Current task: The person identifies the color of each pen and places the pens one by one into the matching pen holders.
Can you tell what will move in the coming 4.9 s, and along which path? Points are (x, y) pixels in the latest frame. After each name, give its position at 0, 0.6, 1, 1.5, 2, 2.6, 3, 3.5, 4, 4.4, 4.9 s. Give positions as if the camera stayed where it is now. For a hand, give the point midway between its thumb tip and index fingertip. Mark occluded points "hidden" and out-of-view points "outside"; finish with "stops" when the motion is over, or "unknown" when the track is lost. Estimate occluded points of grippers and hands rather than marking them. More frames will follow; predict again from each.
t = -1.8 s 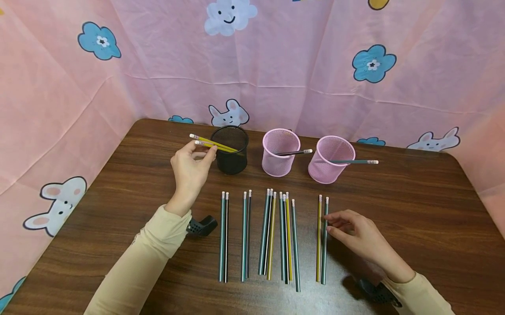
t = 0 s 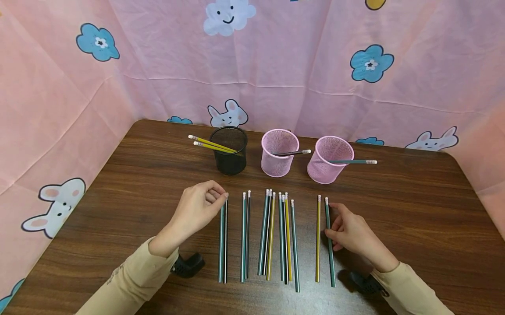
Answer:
green pencil with eraser: (330, 242) (333, 241) (336, 231) (339, 220) (346, 201) (357, 184) (379, 175) (392, 175) (374, 170) (358, 163) (343, 162)
right hand: (318, 219) (320, 219) (324, 214) (328, 205) (338, 192) (352, 177) (374, 172) (382, 172) (363, 168) (349, 161) (337, 161)

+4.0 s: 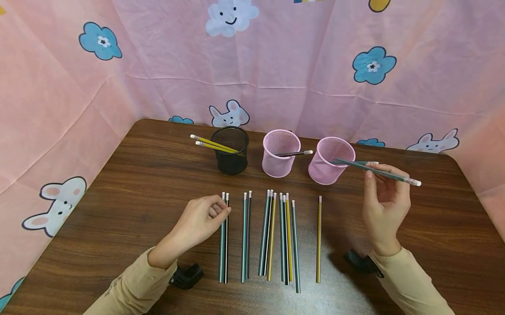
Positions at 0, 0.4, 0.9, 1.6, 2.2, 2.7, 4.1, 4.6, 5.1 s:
green pencil with eraser: (376, 171) (360, 164) (345, 163) (341, 162) (343, 163) (351, 162) stops
left hand: (221, 210) (220, 210) (219, 211) (219, 211) (219, 211) (218, 211) (234, 215) (247, 216) (258, 216)
right hand: (365, 169) (350, 162) (339, 162) (335, 162) (340, 165) (346, 171) (336, 200) (332, 206) (330, 209)

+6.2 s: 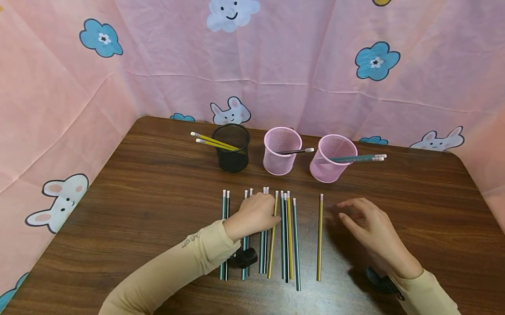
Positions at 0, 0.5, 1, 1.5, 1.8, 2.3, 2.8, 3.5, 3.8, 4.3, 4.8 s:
yellow pencil with eraser: (273, 234) (273, 232) (275, 223) (269, 211) (264, 210) (246, 183) (233, 172) (207, 154) (202, 149) (206, 148) (216, 145)
left hand: (265, 218) (265, 217) (266, 206) (263, 198) (257, 194) (236, 176) (223, 168) (196, 150) (191, 146) (196, 145) (206, 144)

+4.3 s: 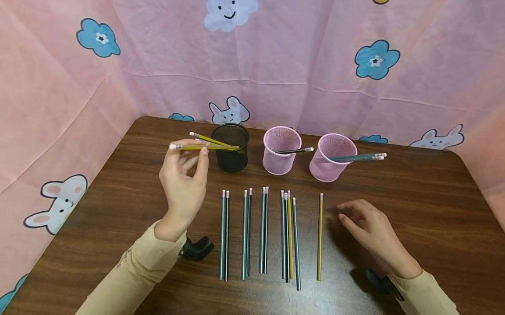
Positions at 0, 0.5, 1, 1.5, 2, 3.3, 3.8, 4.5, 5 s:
yellow pencil with eraser: (205, 148) (215, 145) (215, 142) (215, 142) (215, 140) stops
left hand: (195, 145) (205, 144) (209, 144) (207, 144) (204, 143) (210, 169) (216, 182) (222, 194) (221, 196)
right hand: (331, 213) (332, 212) (331, 213) (329, 213) (329, 213) (305, 215) (295, 221) (288, 219) (289, 216)

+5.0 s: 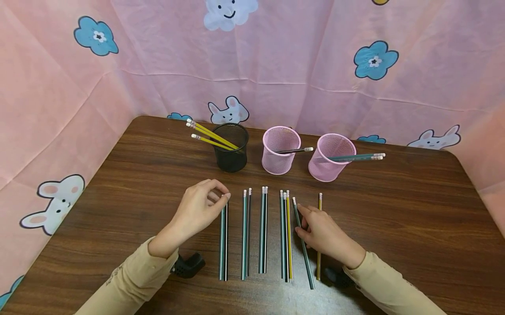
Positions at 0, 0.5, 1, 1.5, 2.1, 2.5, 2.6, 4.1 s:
green pencil with eraser: (303, 243) (305, 244) (307, 228) (318, 212) (337, 191) (356, 182) (358, 183) (371, 169)
right hand: (288, 216) (291, 217) (300, 204) (314, 196) (332, 186) (349, 181) (352, 181) (367, 168)

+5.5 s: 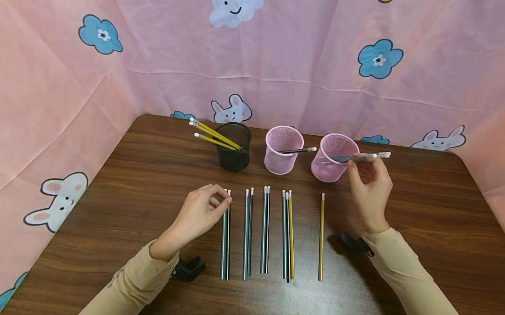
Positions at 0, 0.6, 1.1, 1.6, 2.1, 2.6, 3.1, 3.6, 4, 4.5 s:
left hand: (223, 201) (223, 201) (222, 201) (223, 201) (225, 202) (225, 206) (222, 210) (222, 213) (222, 215) (225, 210)
right hand: (345, 157) (345, 157) (345, 158) (351, 162) (351, 173) (340, 191) (340, 196) (340, 200) stops

